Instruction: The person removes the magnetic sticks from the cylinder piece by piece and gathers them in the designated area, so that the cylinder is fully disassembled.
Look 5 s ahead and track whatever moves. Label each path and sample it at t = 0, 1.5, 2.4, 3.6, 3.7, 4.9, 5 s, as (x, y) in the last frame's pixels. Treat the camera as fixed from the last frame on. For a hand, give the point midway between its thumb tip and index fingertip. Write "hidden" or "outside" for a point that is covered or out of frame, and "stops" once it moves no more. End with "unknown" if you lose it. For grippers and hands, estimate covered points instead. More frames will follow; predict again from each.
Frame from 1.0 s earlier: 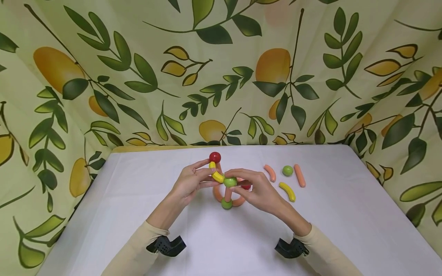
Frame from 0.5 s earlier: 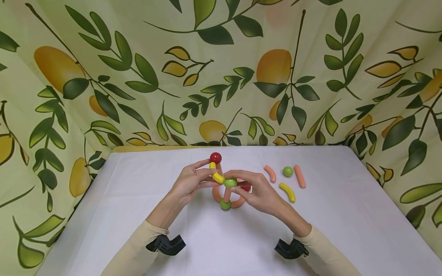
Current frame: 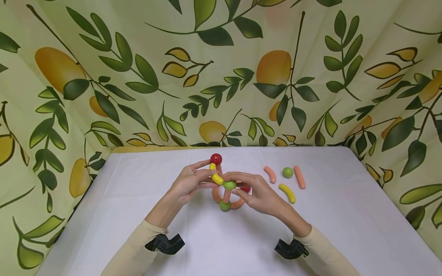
curved yellow magnetic stick: (215, 176) (213, 174) (212, 170) stops

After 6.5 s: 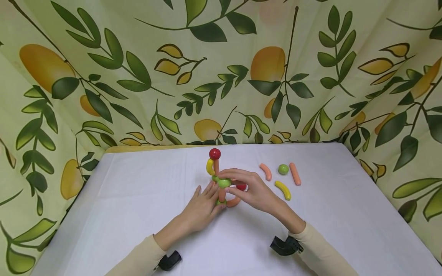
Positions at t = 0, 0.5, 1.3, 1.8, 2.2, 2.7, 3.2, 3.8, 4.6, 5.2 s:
green magnetic ball: (224, 183) (224, 184) (226, 181) (236, 177) (258, 172) (290, 166) (302, 167) (304, 170) stops
right hand: (223, 186) (223, 187) (226, 182) (237, 176) (258, 172) (293, 164) (306, 165) (308, 168) (307, 162) (288, 166)

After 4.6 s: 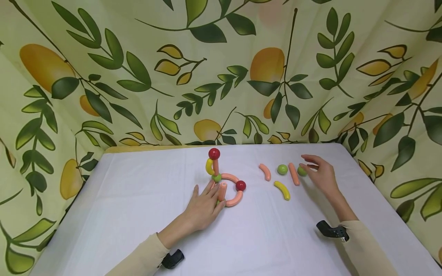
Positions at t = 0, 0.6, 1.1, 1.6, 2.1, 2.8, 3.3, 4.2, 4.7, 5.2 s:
straight pink magnetic stick: (222, 191) (222, 191) (222, 191) (222, 191) (222, 191) (222, 191) (223, 190) (229, 186) (238, 176) (251, 176)
right hand: (306, 162) (287, 166) (264, 173) (240, 179) (228, 183) (224, 187) (225, 186) (234, 178) (245, 167) (259, 167)

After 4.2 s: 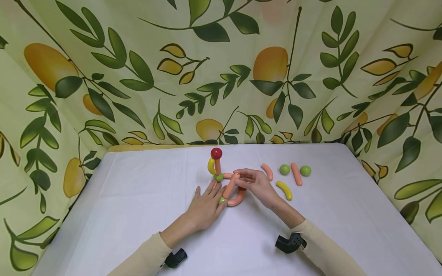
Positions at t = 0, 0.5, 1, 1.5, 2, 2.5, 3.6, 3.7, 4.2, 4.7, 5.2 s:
straight pink magnetic stick: (231, 186) (240, 176) (254, 176) (278, 179) (300, 181) (313, 189) (316, 193) stops
right hand: (236, 178) (248, 167) (261, 167) (284, 171) (308, 170) (321, 179) (322, 182) (323, 181) (312, 176) (276, 180) (250, 183)

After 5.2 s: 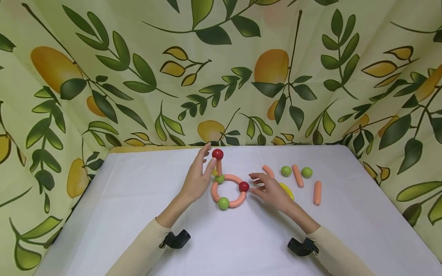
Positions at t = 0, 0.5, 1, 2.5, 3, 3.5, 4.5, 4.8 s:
curved yellow magnetic stick: (214, 172) (214, 172) (213, 171) (216, 188) (215, 188) (218, 186) stops
left hand: (215, 151) (216, 148) (222, 153) (225, 172) stops
right hand: (252, 184) (242, 187) (243, 186) (237, 174) (235, 175) (242, 175) (246, 181) (246, 182)

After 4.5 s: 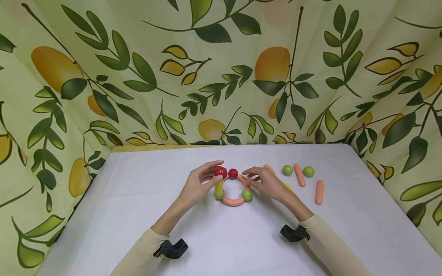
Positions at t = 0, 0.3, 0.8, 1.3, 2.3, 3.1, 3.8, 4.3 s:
curved yellow magnetic stick: (219, 186) (220, 186) (225, 186) (227, 186) (227, 186) (227, 185) (228, 188) (231, 187)
right hand: (247, 180) (247, 182) (246, 181) (243, 180) (229, 186) (228, 186) (230, 185) (233, 185)

